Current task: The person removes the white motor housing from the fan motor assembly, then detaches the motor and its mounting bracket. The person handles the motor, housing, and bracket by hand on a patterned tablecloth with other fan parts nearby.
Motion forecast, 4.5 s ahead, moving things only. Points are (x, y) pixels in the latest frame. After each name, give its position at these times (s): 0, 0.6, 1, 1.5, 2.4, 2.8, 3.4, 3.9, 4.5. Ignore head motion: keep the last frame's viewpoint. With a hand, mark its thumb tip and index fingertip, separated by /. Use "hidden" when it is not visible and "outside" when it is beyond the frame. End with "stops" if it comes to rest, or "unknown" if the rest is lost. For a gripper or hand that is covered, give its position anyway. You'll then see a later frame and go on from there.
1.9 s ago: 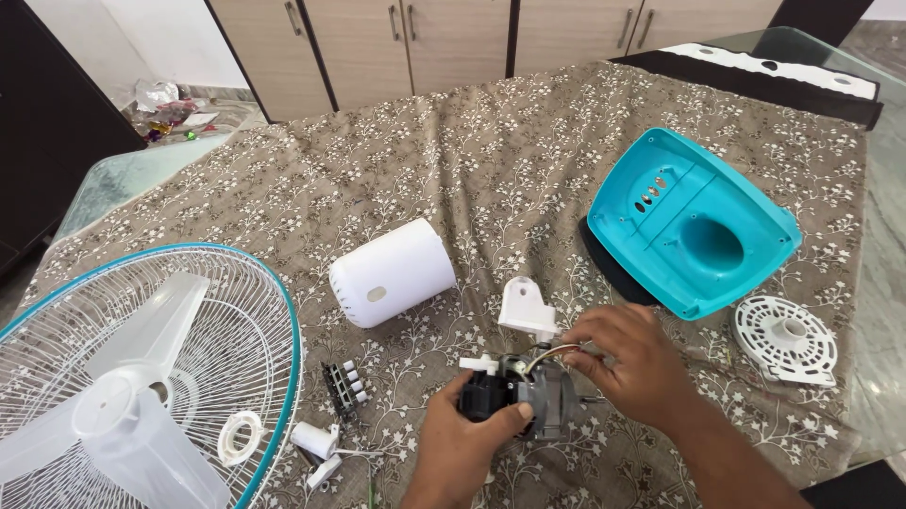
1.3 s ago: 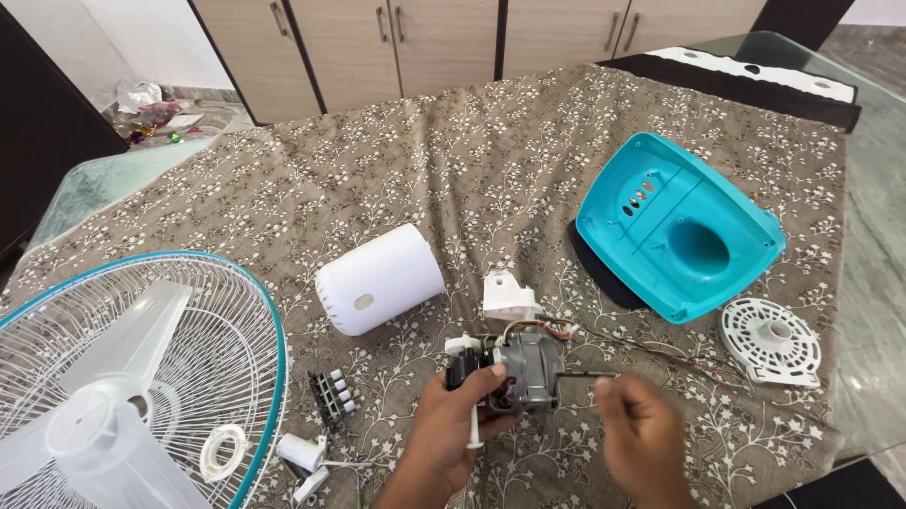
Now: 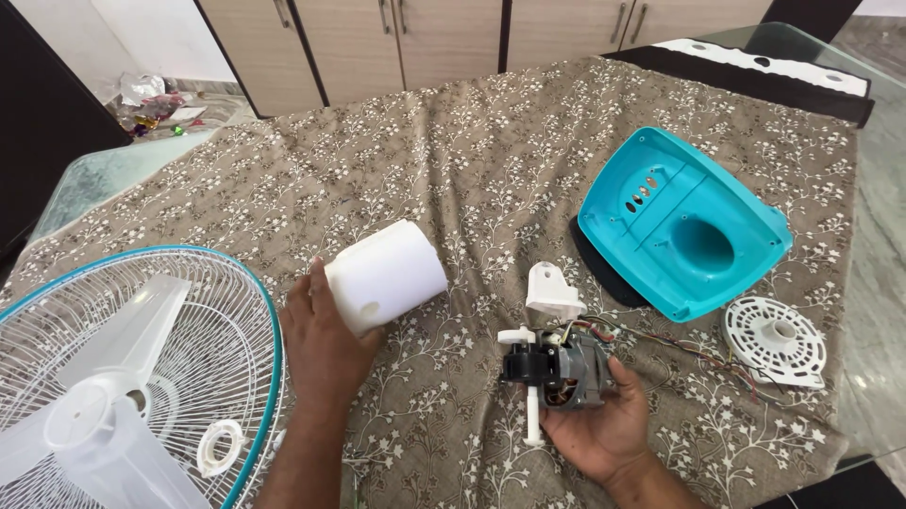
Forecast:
white cylindrical motor housing: (385, 276) (412, 314) (454, 360) (490, 364) (504, 358) (500, 359) (483, 420) (480, 415) (486, 408)
fan motor with white bracket and wires: (561, 368) (570, 345) (568, 341) (559, 351) (564, 363) (562, 361) (522, 408) (523, 405) (526, 400)
left hand: (382, 335)/(319, 265) (419, 372)/(332, 302) (444, 420)/(386, 340) (463, 423)/(422, 318) (491, 378)/(431, 308) (493, 393)/(424, 313) (464, 425)/(422, 344) (460, 409)/(427, 349) (464, 394)/(433, 343)
right hand: (617, 356)/(559, 341) (633, 355)/(570, 331) (623, 348)/(574, 326) (587, 347)/(547, 343) (587, 373)/(563, 351) (586, 367)/(554, 352) (515, 403)/(504, 370) (518, 420)/(504, 379) (562, 415)/(558, 413)

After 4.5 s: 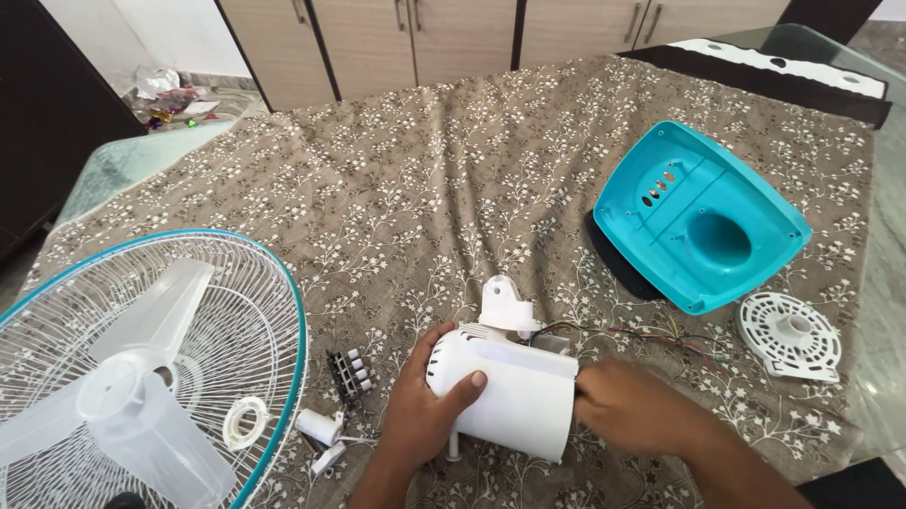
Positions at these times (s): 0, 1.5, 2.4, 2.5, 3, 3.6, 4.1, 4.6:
white cylindrical motor housing: (504, 390) (460, 351) (458, 350) (458, 349) (457, 347) (465, 347) stops
fan motor with white bracket and wires: (541, 387) (473, 393) (473, 391) (473, 390) (473, 390) (477, 391) stops
left hand: (482, 376)/(451, 328) (405, 321)/(413, 318) (391, 326)/(408, 318) (392, 328)/(405, 318) (396, 329)/(391, 305) (407, 327)/(404, 308) (407, 324)/(408, 317) (405, 318)/(410, 327)
right hand: (576, 403)/(572, 401) (462, 475)/(470, 406) (522, 333)/(518, 329) (525, 336)/(520, 326) (530, 342)/(526, 327) (540, 351)/(533, 330) (540, 353)/(536, 331) (537, 360)/(535, 340)

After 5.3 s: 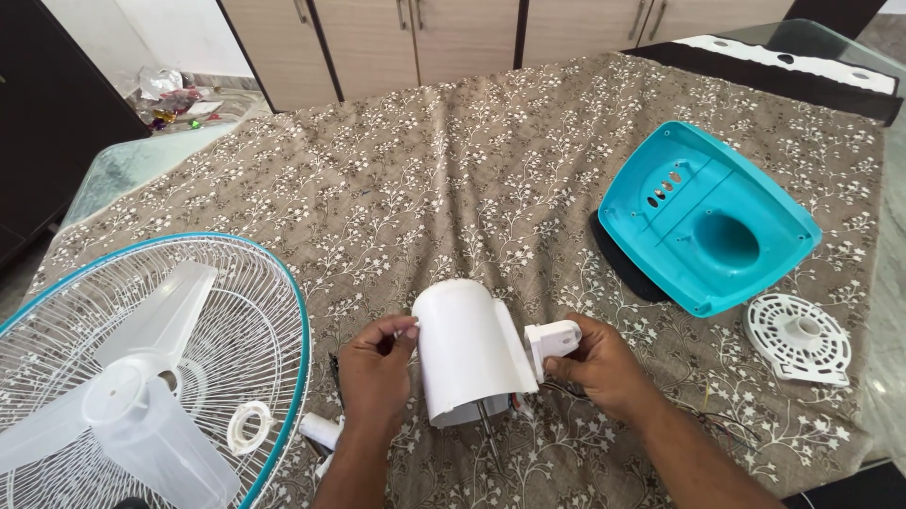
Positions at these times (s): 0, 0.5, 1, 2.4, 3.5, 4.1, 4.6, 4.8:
white cylindrical motor housing: (470, 349) (470, 350) (472, 349) (467, 350) (466, 349) (455, 348) (445, 352) (443, 353)
fan motor with white bracket and wires: (483, 399) (482, 399) (484, 399) (482, 397) (479, 396) (471, 401) (465, 405) (464, 406)
left hand: (414, 327)/(416, 317) (411, 329)/(411, 315) (409, 325)/(407, 314) (410, 328)/(408, 313) (403, 332)/(410, 325) (442, 341)/(413, 343) (446, 366)/(417, 348) (448, 363)/(412, 349)
right hand: (545, 365)/(544, 341) (546, 370)/(546, 348) (546, 361)/(542, 335) (552, 381)/(547, 360) (534, 360)/(548, 338) (525, 411)/(526, 352) (517, 420)/(518, 358) (519, 417)/(518, 356)

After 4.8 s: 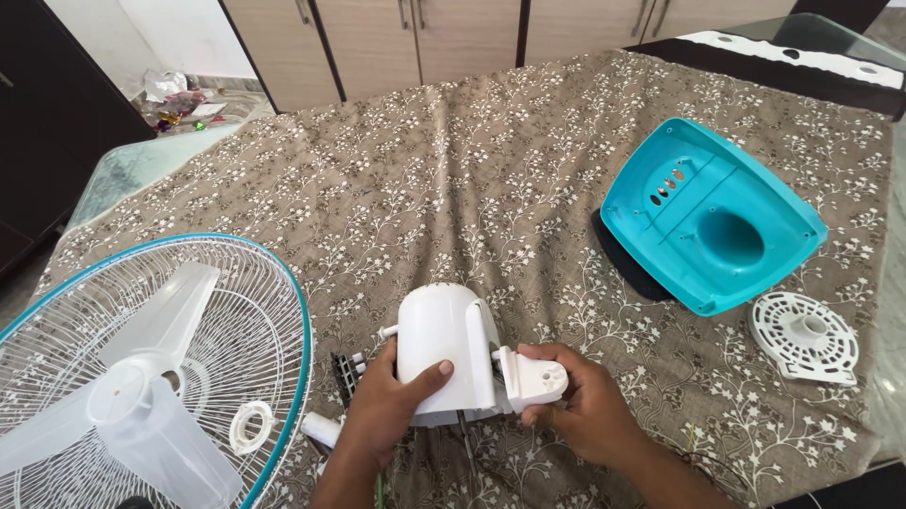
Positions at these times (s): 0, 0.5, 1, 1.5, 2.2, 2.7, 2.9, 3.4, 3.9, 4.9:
white cylindrical motor housing: (444, 351) (444, 350) (452, 351) (452, 346) (468, 345) (475, 341) (474, 344) (478, 343) (474, 341) (466, 343)
fan motor with white bracket and wires: (466, 403) (461, 405) (468, 409) (466, 408) (478, 405) (488, 402) stops
left hand: (450, 360)/(414, 346) (449, 361)/(413, 349) (463, 367)/(423, 347) (462, 362)/(427, 334) (461, 347)/(438, 343) (459, 344)/(449, 343) (458, 346)/(418, 342) (460, 350)/(455, 312) (490, 369)/(445, 308) (476, 374)/(437, 310)
right hand: (521, 414)/(520, 354) (530, 385)/(525, 365) (533, 347)/(531, 390) (526, 343)/(528, 371) (534, 350)/(535, 340) (536, 338)/(533, 331) (543, 339)/(555, 318) (548, 436)/(574, 373) (557, 442)/(571, 430) (514, 308)/(519, 303)

